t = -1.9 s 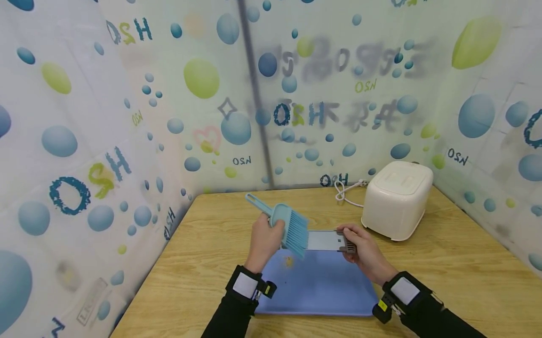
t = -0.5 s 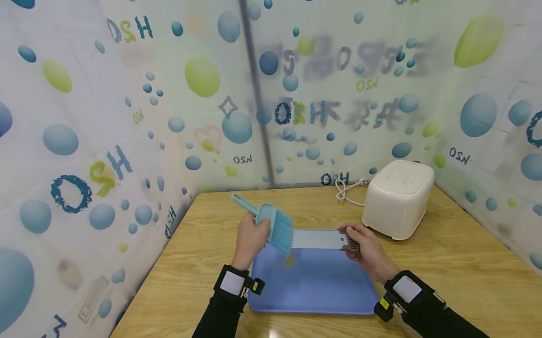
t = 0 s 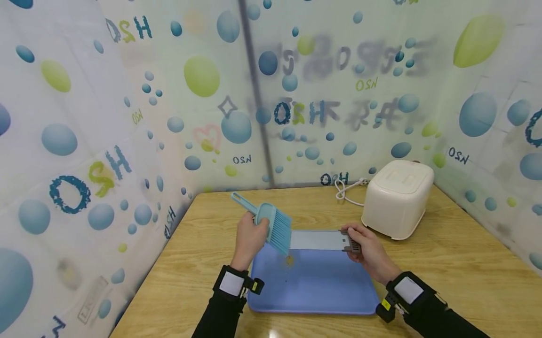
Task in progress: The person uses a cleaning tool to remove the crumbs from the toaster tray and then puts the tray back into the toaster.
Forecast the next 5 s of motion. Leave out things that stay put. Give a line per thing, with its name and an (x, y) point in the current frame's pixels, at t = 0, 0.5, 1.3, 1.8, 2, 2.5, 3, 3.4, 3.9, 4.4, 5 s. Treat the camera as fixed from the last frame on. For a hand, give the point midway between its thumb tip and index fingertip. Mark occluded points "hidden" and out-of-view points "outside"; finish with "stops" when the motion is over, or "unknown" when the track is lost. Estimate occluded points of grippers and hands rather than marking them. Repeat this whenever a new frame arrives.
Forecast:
light blue hand brush: (271, 223) (268, 218) (310, 216) (314, 220) (313, 221) (304, 222) (292, 223) (285, 224) (281, 223) (277, 220) (284, 214)
gray metal toaster crumb tray: (324, 240) (324, 240) (336, 241) (340, 242) (340, 242) (333, 241) (324, 241) (320, 243) stops
left hand: (272, 219) (269, 215) (312, 212) (318, 217) (316, 220) (306, 219) (294, 221) (286, 221) (281, 216) (276, 212) (281, 209)

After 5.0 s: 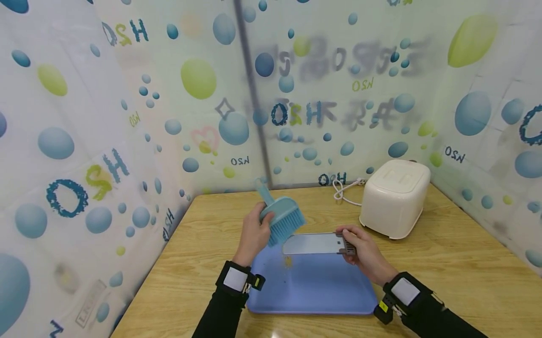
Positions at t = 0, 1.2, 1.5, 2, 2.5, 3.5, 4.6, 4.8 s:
light blue hand brush: (282, 215) (292, 212) (301, 220) (307, 227) (303, 228) (291, 229) (280, 227) (280, 227)
gray metal toaster crumb tray: (318, 244) (320, 242) (334, 241) (336, 242) (333, 242) (322, 243) (319, 245) (319, 246)
left hand: (279, 210) (291, 209) (301, 215) (308, 223) (306, 224) (292, 225) (282, 221) (282, 220)

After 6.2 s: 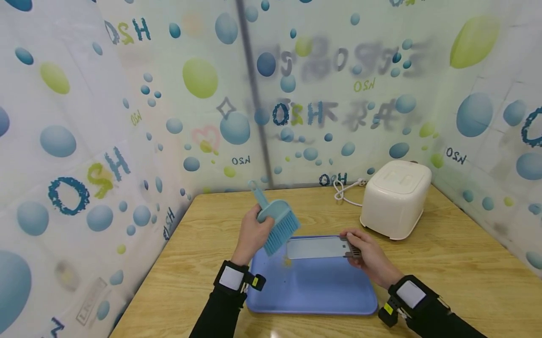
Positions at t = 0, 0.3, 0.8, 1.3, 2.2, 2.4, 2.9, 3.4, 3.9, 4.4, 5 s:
light blue hand brush: (277, 221) (276, 218) (291, 216) (303, 224) (305, 228) (304, 229) (298, 231) (288, 230) (280, 229) (274, 229) (268, 228)
gray metal toaster crumb tray: (322, 247) (322, 245) (321, 242) (336, 242) (336, 243) (335, 243) (329, 242) (321, 242) (320, 242) (321, 241) (324, 242)
left hand: (278, 213) (277, 211) (293, 211) (305, 220) (310, 224) (307, 225) (301, 226) (290, 226) (281, 224) (275, 224) (269, 223)

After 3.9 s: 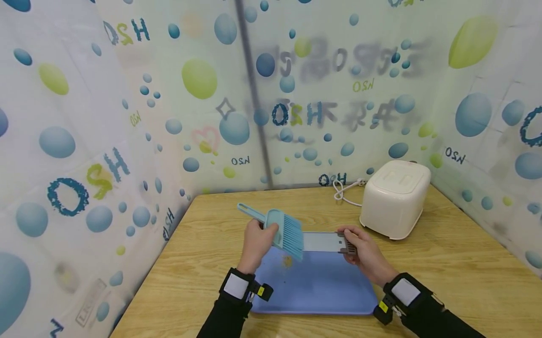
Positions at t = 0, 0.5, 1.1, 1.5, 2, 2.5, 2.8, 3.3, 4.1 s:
light blue hand brush: (279, 229) (274, 229) (268, 228) (265, 226) (280, 217) (302, 220) (305, 225) (302, 227) (292, 228)
gray metal toaster crumb tray: (319, 242) (321, 241) (324, 242) (325, 242) (320, 237) (334, 240) (334, 242) (332, 242) (324, 241)
left hand: (281, 224) (275, 224) (269, 223) (266, 220) (282, 212) (304, 215) (307, 220) (303, 222) (293, 224)

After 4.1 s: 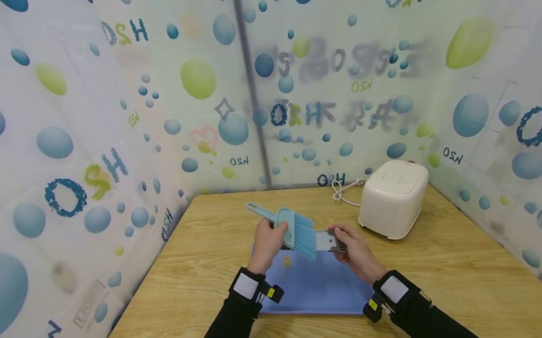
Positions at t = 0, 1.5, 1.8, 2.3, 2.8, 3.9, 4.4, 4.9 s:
light blue hand brush: (290, 228) (263, 230) (261, 230) (257, 230) (250, 228) (229, 227) (228, 235) (231, 244)
left hand: (291, 225) (263, 224) (261, 224) (257, 223) (251, 223) (232, 228) (231, 235) (231, 247)
right hand: (339, 229) (343, 229) (344, 229) (346, 229) (349, 229) (355, 228) stops

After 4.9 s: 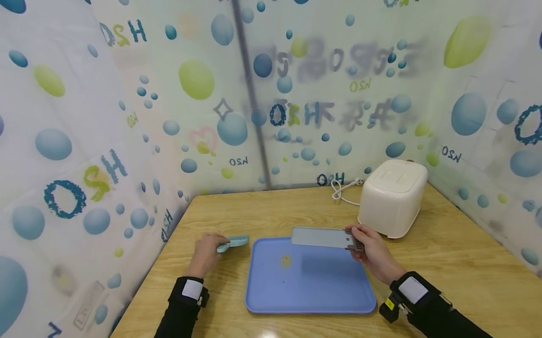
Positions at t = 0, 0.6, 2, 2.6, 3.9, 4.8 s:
gray metal toaster crumb tray: (327, 238) (327, 238) (314, 223) (306, 220) (314, 219) (324, 227)
left hand: (230, 247) (231, 256) (286, 245) (313, 241) (316, 235) (316, 240)
right hand: (356, 227) (356, 227) (344, 223) (336, 221) (332, 230) (347, 228)

